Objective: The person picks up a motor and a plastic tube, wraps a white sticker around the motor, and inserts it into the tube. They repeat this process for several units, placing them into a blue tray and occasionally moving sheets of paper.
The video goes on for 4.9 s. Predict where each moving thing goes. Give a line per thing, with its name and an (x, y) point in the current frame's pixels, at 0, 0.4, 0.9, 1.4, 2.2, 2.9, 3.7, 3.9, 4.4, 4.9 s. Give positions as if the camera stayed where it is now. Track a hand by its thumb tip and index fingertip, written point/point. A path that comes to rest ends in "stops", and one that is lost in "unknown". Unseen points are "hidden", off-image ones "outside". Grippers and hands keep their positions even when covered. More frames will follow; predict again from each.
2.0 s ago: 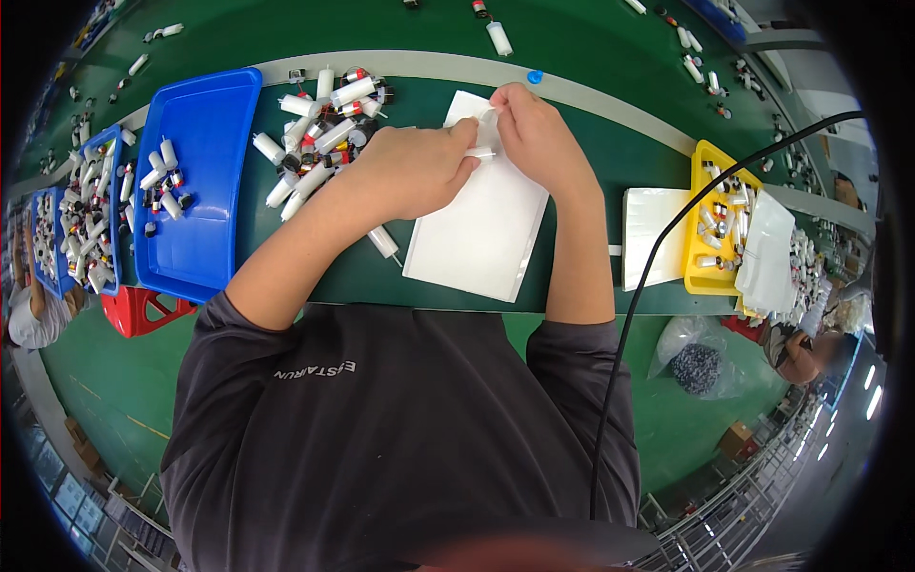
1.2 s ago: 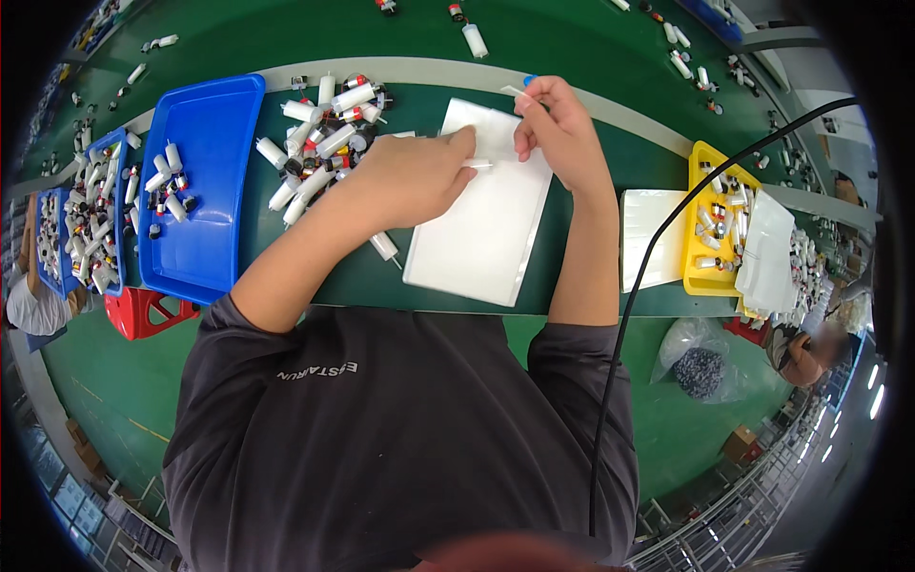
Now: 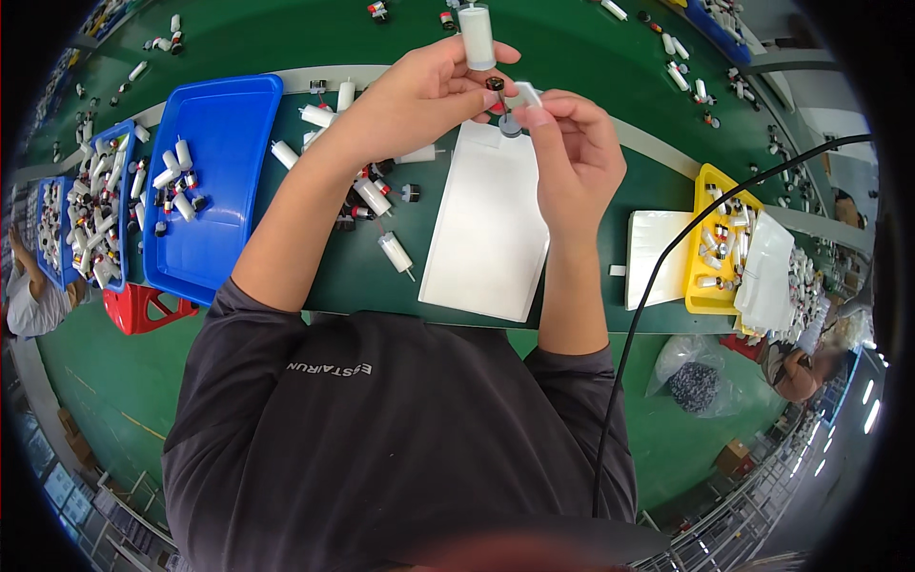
white tube with wired motor: (479, 43) (495, 58) (474, 75) (402, 131) hidden hidden hidden hidden hidden hidden
white tube with wired motor: hidden hidden hidden outside outside (497, 129) (494, 132) (498, 135) (476, 42) (504, 44)
small white sticker: (528, 96) (495, 110) (504, 111) hidden hidden hidden hidden hidden hidden hidden
small white sticker: hidden hidden hidden hidden hidden hidden hidden (520, 129) (541, 65) (558, 80)
left hand: (487, 95)/(515, 58) (481, 109)/(516, 73) (495, 119)/(517, 92) (449, 131)/(485, 72) outside (491, 140)/(475, 133) (487, 140)/(468, 136) (487, 145)/(470, 139) (453, 34)/(511, 45) (489, 90)/(527, 63)
right hand: (533, 112)/(541, 103) (509, 111)/(512, 104) (513, 113)/(519, 108) (557, 112)/(549, 101) (509, 135)/(506, 126) (514, 136)/(510, 121) (521, 143)/(515, 124) (534, 129)/(537, 123) (481, 126)/(546, 78) (541, 115)/(556, 87)

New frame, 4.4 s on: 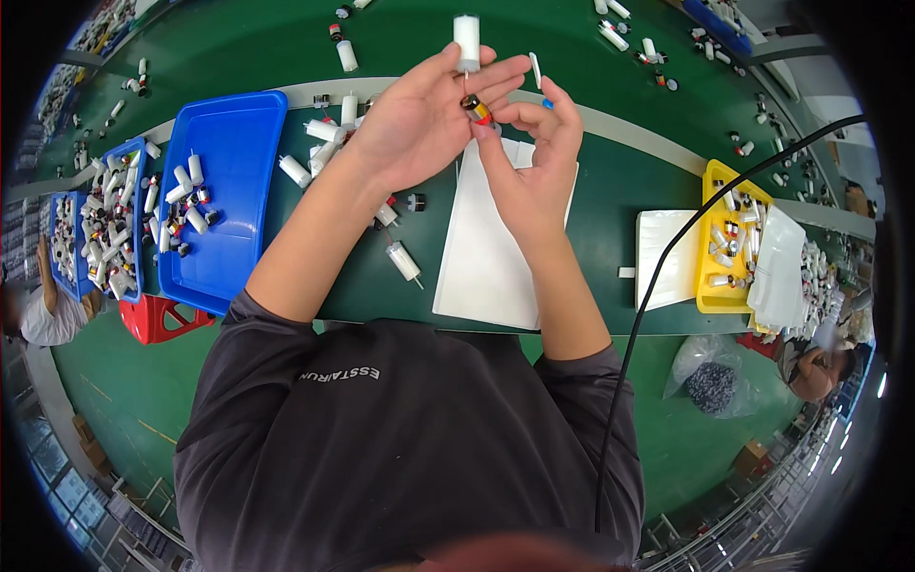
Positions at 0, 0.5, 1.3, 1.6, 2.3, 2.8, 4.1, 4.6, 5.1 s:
white tube with wired motor: (467, 50) (495, 50) (460, 43) (462, 48) (492, 85) (464, 121) hidden hidden hidden
white tube with wired motor: (346, 53) (346, 53) (346, 53) (346, 53) (346, 53) (346, 53) (273, 41) (489, 109) (562, 94)
small white sticker: (535, 69) (553, 83) (543, 92) (535, 93) (503, 126) hidden hidden hidden hidden
small white sticker: hidden hidden hidden hidden hidden hidden hidden (563, 61) (619, 29)
left hand: (445, 44)/(503, 51) (483, 97)/(521, 68) (490, 93)/(501, 60) (487, 91)/(504, 63) (499, 126)/(520, 100) (501, 144)/(531, 119) (272, 3)/(277, 6) (428, 17)/(467, 5) (542, 117)/(561, 101)
right hand: (479, 133)/(540, 81) (538, 119)/(553, 90) (499, 135)/(545, 99) (503, 132)/(541, 100) (519, 126)/(516, 121) (520, 135)/(536, 108) (536, 148)/(537, 144) (487, 131)/(561, 78) (556, 98)/(612, 45)

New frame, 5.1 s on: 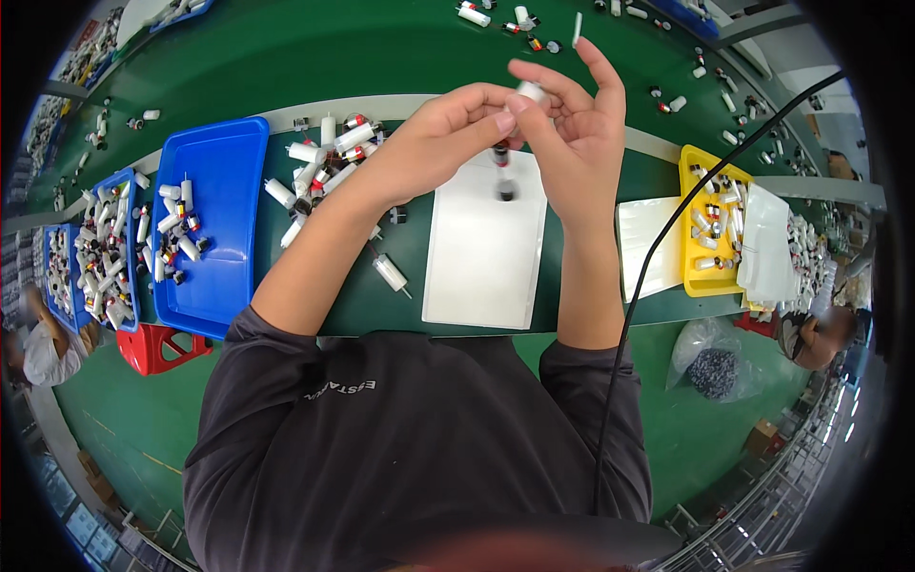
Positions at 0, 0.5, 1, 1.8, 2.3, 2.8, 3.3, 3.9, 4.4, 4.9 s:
white tube with wired motor: (526, 97) (444, 70) (475, 66) (477, 83) (489, 95) (463, 110) hidden hidden hidden hidden
white tube with wired motor: hidden hidden hidden hidden hidden hidden (407, 12) (381, 19) outside (442, 85)
small white sticker: (578, 29) (517, 80) (541, 90) (511, 130) (497, 134) (491, 131) hidden hidden hidden hidden
small white sticker: hidden hidden hidden hidden hidden hidden hidden hidden (554, 93) (514, 77)
left hand: (510, 122)/(529, 104) (436, 57)/(468, 51) (486, 125)/(502, 89) (494, 133)/(512, 106) (487, 144)/(508, 121) (478, 141)/(493, 122) (165, 217)/(154, 198) (372, 27)/(375, 8) outside (408, 42)/(452, 58)
right hand: (523, 101)/(573, 45) (461, 144)/(516, 92) (510, 127)/(543, 99) (531, 131)/(527, 122) (511, 128)/(511, 124) (509, 118)/(507, 100) (517, 160)/(508, 150) (518, 160)/(521, 153) (525, 146)/(553, 107) (463, 146)/(513, 88)

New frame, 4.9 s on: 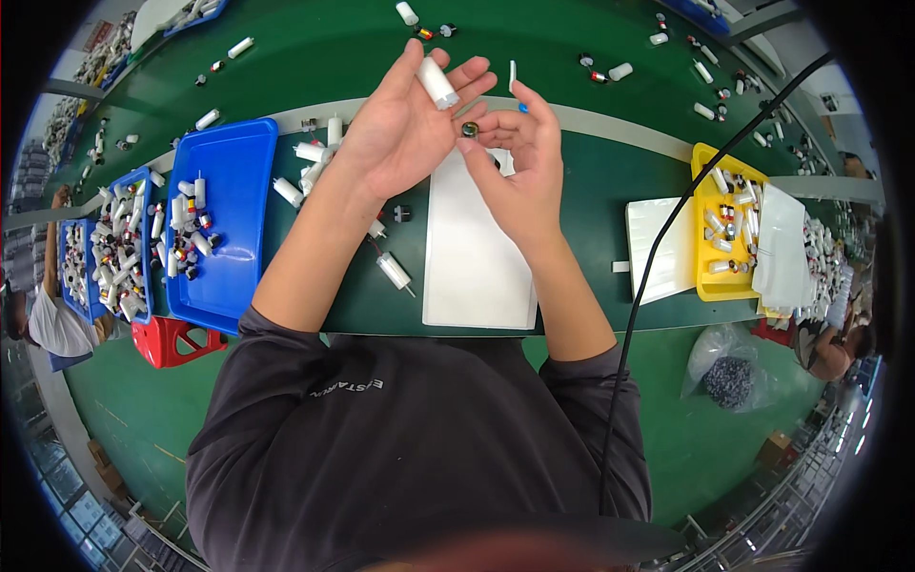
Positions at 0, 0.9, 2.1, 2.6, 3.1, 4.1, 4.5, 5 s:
white tube with wired motor: (439, 86) (439, 76) (441, 128) (335, 178) (205, 208) stops
white tube with wired motor: (409, 16) (409, 16) (409, 16) (409, 16) (409, 16) (441, 50) (475, 69) (470, 66)
small white sticker: (512, 76) (518, 110) (506, 125) hidden hidden hidden hidden hidden
small white sticker: hidden hidden hidden hidden hidden (517, 84) (542, 94) (535, 93)
left hand: (406, 44)/(449, 59) (471, 109)/(485, 90) (487, 135)/(508, 111) (377, 136)/(383, 89) (200, 163)/(193, 139) (424, 43)/(473, 66) (485, 93)/(513, 82) (493, 112)/(503, 80)
right hand: (463, 146)/(511, 87) (532, 125)/(549, 107) (506, 130)/(530, 102) (560, 122)/(549, 106) (523, 172)/(520, 158) (464, 146)/(518, 95) (514, 134)/(546, 104) (499, 142)/(536, 108)

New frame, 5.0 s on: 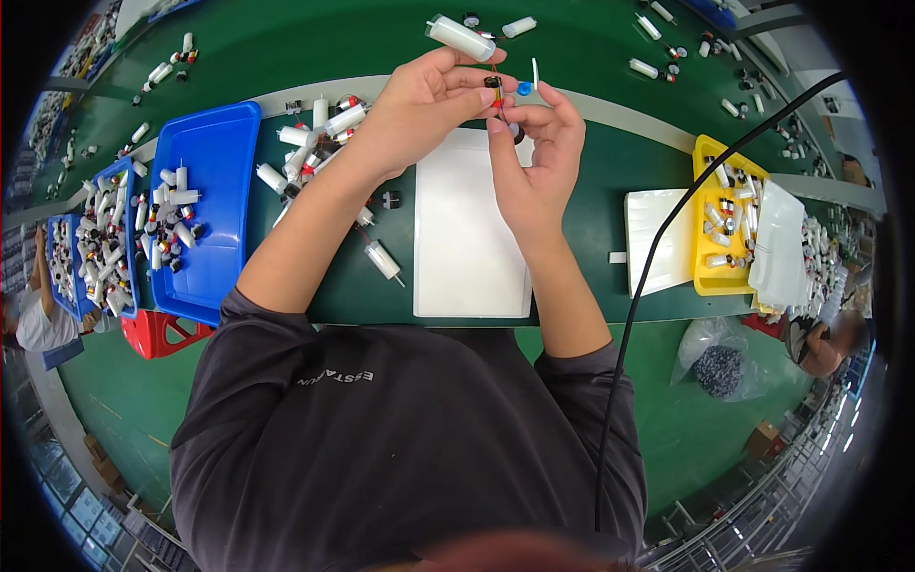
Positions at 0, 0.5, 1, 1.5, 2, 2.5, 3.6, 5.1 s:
white tube with wired motor: (466, 41) (479, 62) (486, 74) (490, 69) (276, 147) (185, 212) stops
white tube with wired motor: (518, 26) (518, 26) (518, 26) (518, 26) (518, 26) (518, 26) (506, 97) (413, 52)
small white sticker: (535, 73) (514, 107) (501, 114) (505, 117) hidden hidden hidden hidden
small white sticker: hidden hidden hidden hidden hidden hidden (564, 20) (527, 88)
small white sticker: hidden hidden hidden hidden hidden hidden (629, 19) (582, 69)
left hand: (489, 92)/(500, 58) (496, 105)/(517, 77) (493, 110)/(518, 85) (503, 115)/(523, 94) (145, 183)/(138, 169) (403, 30)/(403, 8) (488, 106)/(512, 111) (462, 96)/(474, 56)
right hand: (494, 125)/(536, 89) (536, 112)/(529, 102) (517, 109)/(516, 105) (526, 107)/(530, 87) (525, 146)/(514, 126) (526, 154)/(524, 144) (515, 79)/(624, 29) (502, 123)/(590, 79)

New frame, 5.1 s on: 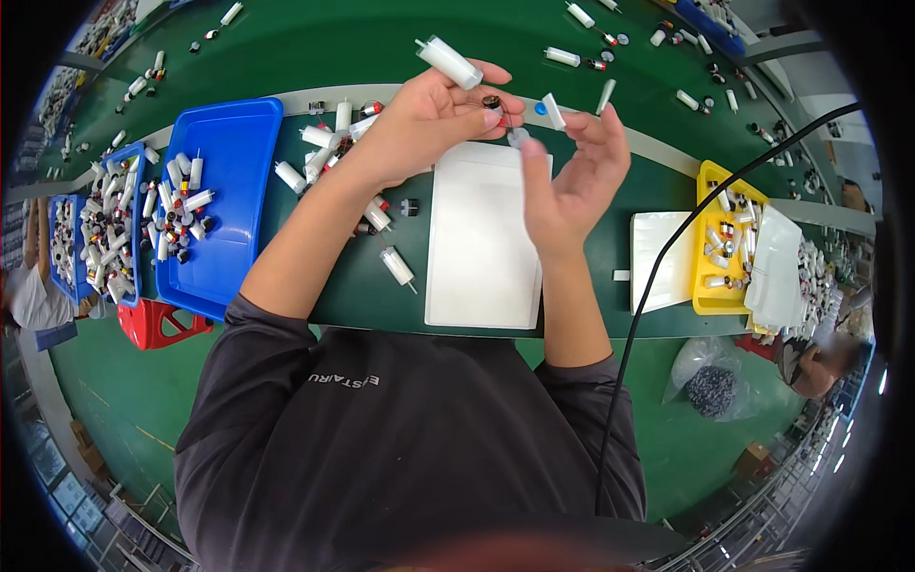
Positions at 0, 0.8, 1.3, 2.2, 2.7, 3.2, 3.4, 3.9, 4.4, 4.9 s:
white tube with wired motor: (453, 66) (492, 88) (531, 89) (510, 86) (464, 84) (461, 96) (460, 102) (451, 110) (151, 202) hidden
white tube with wired motor: (563, 57) (563, 57) (563, 57) (563, 57) (563, 57) (563, 57) (563, 57) (563, 57) (563, 57) (442, 23)
small white sticker: (553, 110) (495, 136) (498, 130) (507, 134) (512, 123) (516, 126) (512, 131) hidden hidden hidden
small white sticker: (606, 96) (556, 92) (557, 100) (564, 98) (583, 92) (566, 94) (555, 94) (518, 91) (571, 100) outside
left hand: (490, 111)/(504, 73) (485, 140)/(510, 101) (488, 135)/(496, 99) (496, 139)/(509, 115) (494, 125)/(513, 90) (499, 131)/(518, 91) (496, 136)/(521, 100) (491, 152)/(524, 113) (162, 211)/(158, 195) (294, 127)/(296, 90)
right hand: (526, 141)/(614, 107) (509, 138)/(557, 101) (510, 135)/(560, 103) (515, 141)/(569, 106) (519, 139)/(581, 104) (519, 138)/(575, 105) (525, 134)/(564, 100) (509, 150)/(528, 94) (584, 119)/(592, 108) (457, 39)/outside

